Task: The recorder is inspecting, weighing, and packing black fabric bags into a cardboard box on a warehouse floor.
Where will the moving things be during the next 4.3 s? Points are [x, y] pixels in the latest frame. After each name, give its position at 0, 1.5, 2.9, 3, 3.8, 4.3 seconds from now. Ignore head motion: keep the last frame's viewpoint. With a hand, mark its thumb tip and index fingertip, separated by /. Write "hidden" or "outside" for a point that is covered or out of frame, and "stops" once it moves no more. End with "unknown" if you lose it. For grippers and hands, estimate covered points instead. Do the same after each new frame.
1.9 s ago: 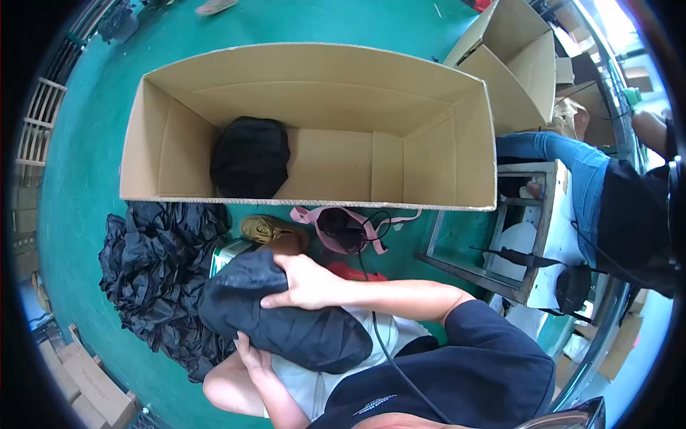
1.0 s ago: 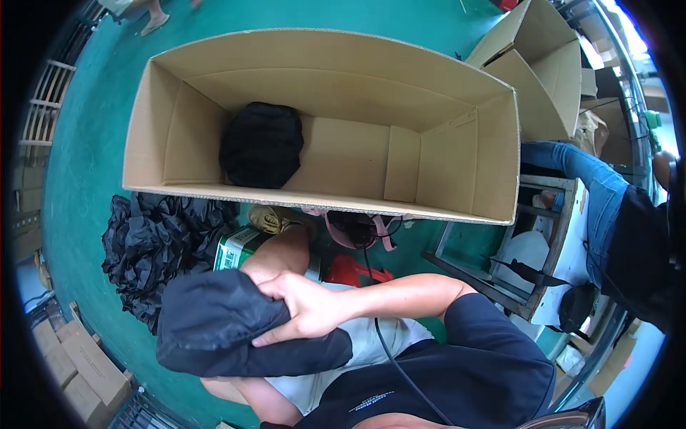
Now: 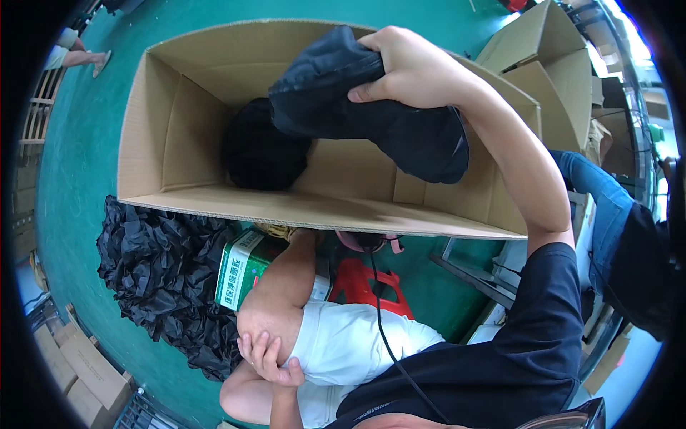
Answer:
stack of flattened black fabric bags: [364, 105] [269, 127] hidden hidden hidden hidden
left hand: [296, 359]/[275, 339] [297, 364]/[287, 347] [267, 321]/[254, 305] [252, 311]/[239, 296] [200, 320]/[185, 304] [198, 327]/[183, 315]
right hand: [360, 90]/[360, 63] [239, 152]/[228, 146] [136, 302]/[145, 274] [140, 325]/[144, 297] [206, 322]/[202, 313] [211, 327]/[209, 322]

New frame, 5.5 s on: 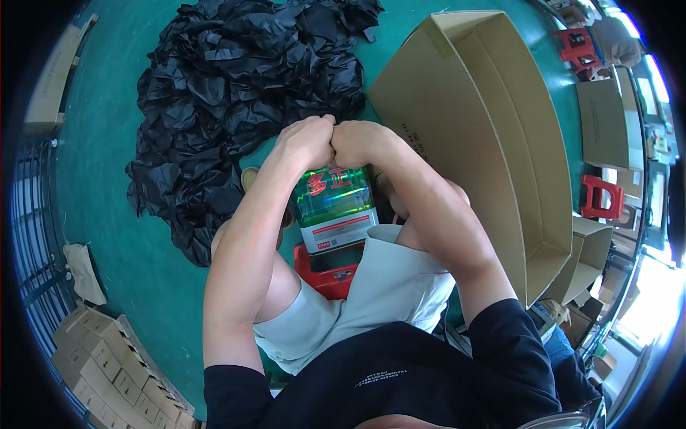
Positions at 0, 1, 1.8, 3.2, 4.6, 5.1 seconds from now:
single black fabric bag: hidden hidden [289, 64] [324, 93] [289, 95] [298, 94]
left hand: [323, 151]/[329, 128] [317, 101]/[312, 92] [294, 40]/[295, 34] [308, 81]/[293, 74] [241, 66]/[272, 52] [227, 60]/[246, 50]
right hand: [337, 163]/[340, 155] [337, 169]/[334, 157] [326, 161]/[319, 149] [337, 75]/[341, 71] [322, 75]/[328, 42] [334, 59]/[327, 52]

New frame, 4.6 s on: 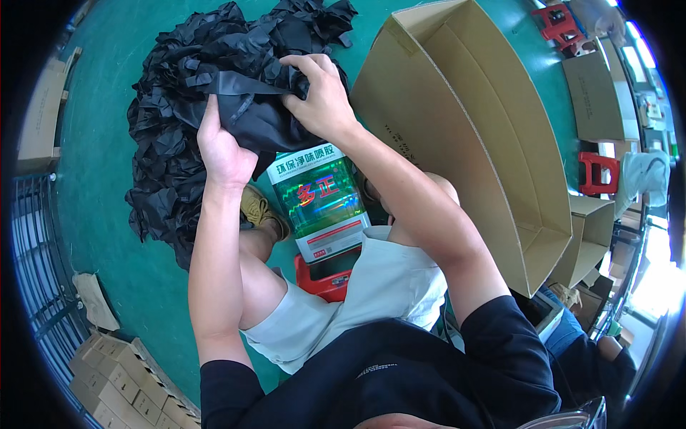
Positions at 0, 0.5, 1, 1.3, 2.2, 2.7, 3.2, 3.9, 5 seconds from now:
single black fabric bag: [260, 116] [270, 114] [277, 119] [286, 110] [261, 108] [272, 99] [287, 104] [304, 118] [285, 97]
left hand: [212, 95]/[239, 77] [199, 92]/[215, 79] [210, 86]/[213, 77] [212, 88]/[228, 82] [165, 97]/[190, 77] [170, 95]/[192, 79] [180, 92]/[212, 80] [236, 147]/[262, 89] [181, 100]/[196, 76]
right hand: [291, 92]/[291, 59] [300, 74]/[293, 68] [307, 64]/[298, 70] [307, 61]/[298, 71] [320, 62]/[314, 61] [340, 42]/[318, 48] [370, 46]/[340, 49] [355, 45]/[333, 50] [366, 39]/[345, 30]

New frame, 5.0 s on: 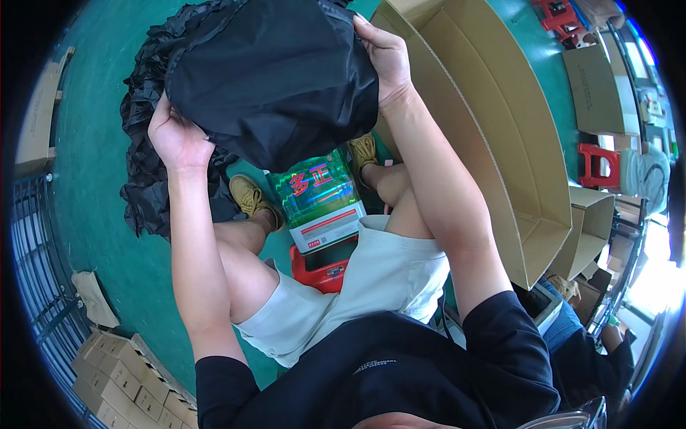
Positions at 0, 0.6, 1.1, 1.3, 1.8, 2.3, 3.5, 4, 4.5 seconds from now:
single black fabric bag: [273, 84] [284, 74] [280, 62] [270, 64] [270, 63] [286, 78] [285, 76] [286, 77] [288, 71]
left hand: [167, 92]/[182, 67] [191, 83]/[208, 55] [190, 82]/[203, 68] [186, 81]/[198, 68] [191, 76]/[203, 67] [212, 72]/[224, 69] [207, 76]/[215, 79] [210, 76]/[218, 78] [226, 72]/[232, 78]
right hand: [357, 23]/[335, 15] [358, 22]/[339, 19] [361, 23]/[336, 20] [347, 25]/[324, 23] [321, 35]/[312, 25] [323, 37]/[313, 35] [333, 31]/[320, 36] [335, 36]/[323, 40] [338, 30]/[328, 29]

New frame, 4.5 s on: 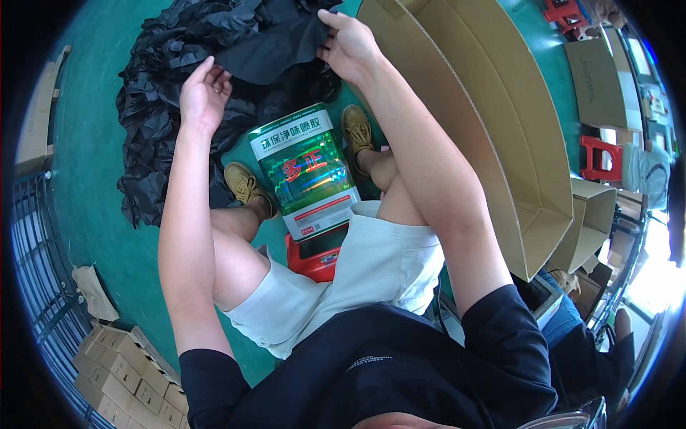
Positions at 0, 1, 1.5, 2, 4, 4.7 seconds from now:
single black fabric bag: [274, 56] [287, 139] [282, 137] [288, 127] [290, 144] [291, 142]
left hand: [212, 60]/[218, 65] [268, 171]/[272, 173] [271, 162]/[270, 162] [263, 134]/[265, 135] [288, 184]/[289, 194] [289, 163]/[270, 156]
right hand: [323, 12]/[314, 12] [325, 144]/[325, 144] [319, 138]/[323, 135] [325, 124]/[325, 125] [316, 162]/[321, 146] [315, 168]/[318, 152]

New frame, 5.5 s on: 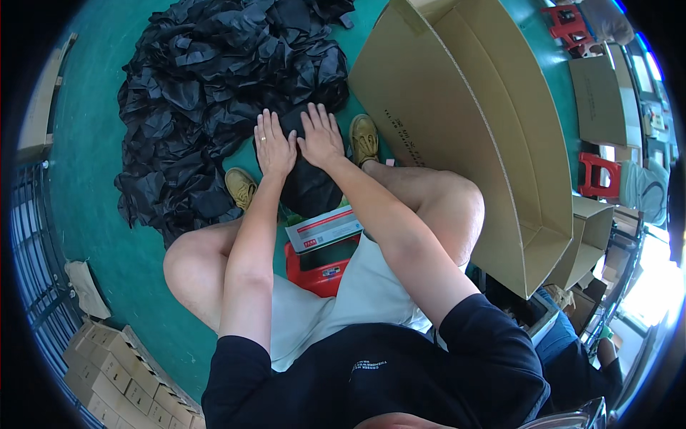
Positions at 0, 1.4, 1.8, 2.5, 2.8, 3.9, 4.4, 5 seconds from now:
single black fabric bag: [304, 161] [298, 149] [298, 150] [298, 149] [301, 148] [299, 146] [299, 147] [299, 162]
left hand: [293, 131]/[272, 112] [309, 201]/[301, 187] [310, 201]/[305, 194] [313, 201]/[308, 196] [317, 206]/[313, 200] [293, 198]/[292, 187] [288, 198]/[288, 189] [300, 231]/[294, 219]
right hand: [300, 139]/[306, 112] [322, 188]/[321, 163] [322, 199]/[322, 172] [322, 198]/[322, 173] [325, 197]/[324, 173] [326, 185]/[326, 179] [325, 189]/[327, 179] [325, 164]/[325, 153]

